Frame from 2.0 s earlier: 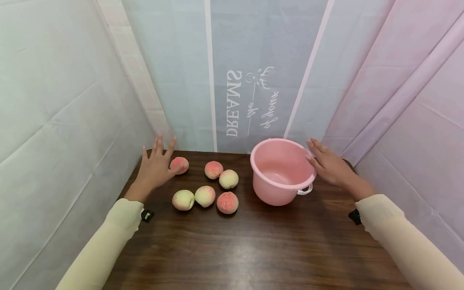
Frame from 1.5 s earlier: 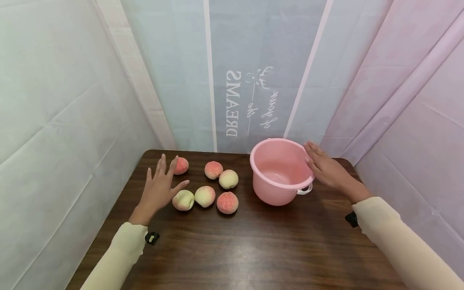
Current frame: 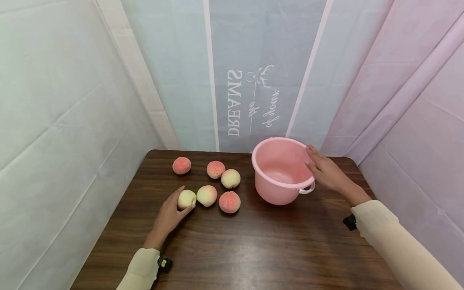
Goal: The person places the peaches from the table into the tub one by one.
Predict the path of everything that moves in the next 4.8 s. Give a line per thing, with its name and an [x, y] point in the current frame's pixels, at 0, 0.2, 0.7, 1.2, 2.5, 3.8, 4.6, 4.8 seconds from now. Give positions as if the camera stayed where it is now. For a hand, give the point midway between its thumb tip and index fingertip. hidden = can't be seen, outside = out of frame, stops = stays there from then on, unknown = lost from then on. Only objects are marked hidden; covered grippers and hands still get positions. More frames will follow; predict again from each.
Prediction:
pale yellow peach: [186, 200] [186, 200] [185, 199] [183, 195] [192, 173] [212, 163] [235, 156] [239, 156]
left hand: [191, 197] [191, 198] [190, 197] [188, 193] [196, 171] [217, 160] [240, 153] [245, 154]

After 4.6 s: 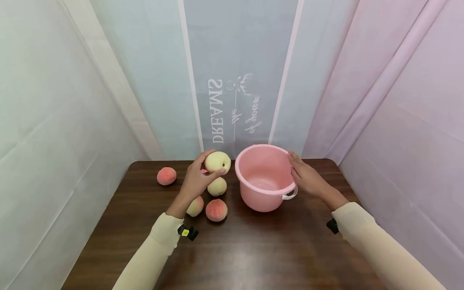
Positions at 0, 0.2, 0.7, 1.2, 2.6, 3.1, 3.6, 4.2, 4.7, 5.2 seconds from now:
pale yellow peach: [218, 163] [222, 162] [235, 160] [246, 162] [269, 187] stops
left hand: [223, 160] [228, 160] [241, 158] [253, 160] [257, 159] [245, 163] [236, 172] [230, 186] [223, 195] [222, 201]

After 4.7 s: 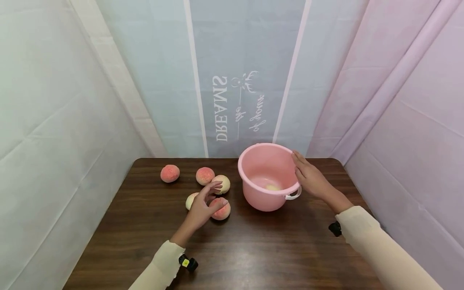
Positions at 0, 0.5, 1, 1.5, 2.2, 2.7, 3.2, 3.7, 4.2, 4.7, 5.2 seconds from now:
red and yellow peach: [220, 209] [220, 209] [220, 209] [220, 208] [221, 209] [223, 211] [223, 211] [222, 206] [222, 200] [221, 192] [221, 188]
left hand: [226, 193] [225, 200] [226, 202] [228, 204] [229, 208] [230, 212] [229, 212] [227, 206] [227, 200] [226, 192] [225, 187]

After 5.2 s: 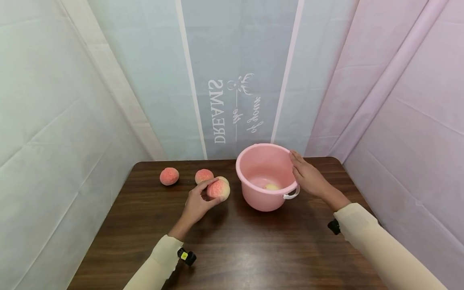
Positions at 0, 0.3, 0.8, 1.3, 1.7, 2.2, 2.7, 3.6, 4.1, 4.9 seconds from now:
red and yellow peach: [218, 190] [218, 188] [219, 183] [221, 179] [223, 174] [231, 170] [241, 167] [254, 165] [259, 166] [252, 183]
left hand: [223, 189] [223, 187] [224, 182] [224, 179] [228, 173] [235, 168] [246, 166] [262, 164] [268, 165] [249, 161]

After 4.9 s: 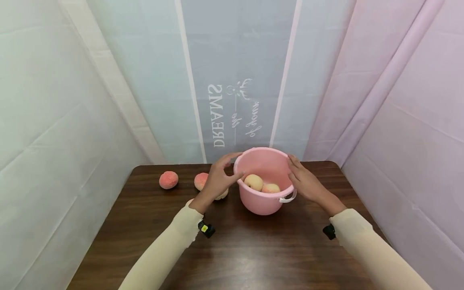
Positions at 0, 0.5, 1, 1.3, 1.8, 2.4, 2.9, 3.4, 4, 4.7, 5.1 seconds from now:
yellow peach with pink blush: [193, 210] [193, 210] [193, 210] [193, 210] [193, 210] [190, 210] [191, 210] [191, 210] [190, 208] [189, 200] [189, 195]
left hand: [247, 163] [217, 169] [202, 188] [199, 196] [198, 203] [197, 208] [198, 207] [199, 208] [198, 206] [197, 196] [197, 191]

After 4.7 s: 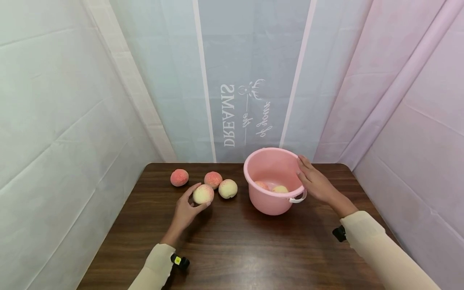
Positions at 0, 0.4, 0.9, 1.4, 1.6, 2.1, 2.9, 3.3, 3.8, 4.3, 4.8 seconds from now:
yellow peach with pink blush: [204, 195] [204, 189] [208, 182] [214, 175] [217, 173] [225, 170] [242, 166] [249, 166] [259, 164] [263, 164] [279, 186]
left hand: [207, 194] [208, 188] [212, 181] [218, 174] [221, 172] [230, 169] [247, 165] [254, 165] [264, 164] [269, 163] [270, 164]

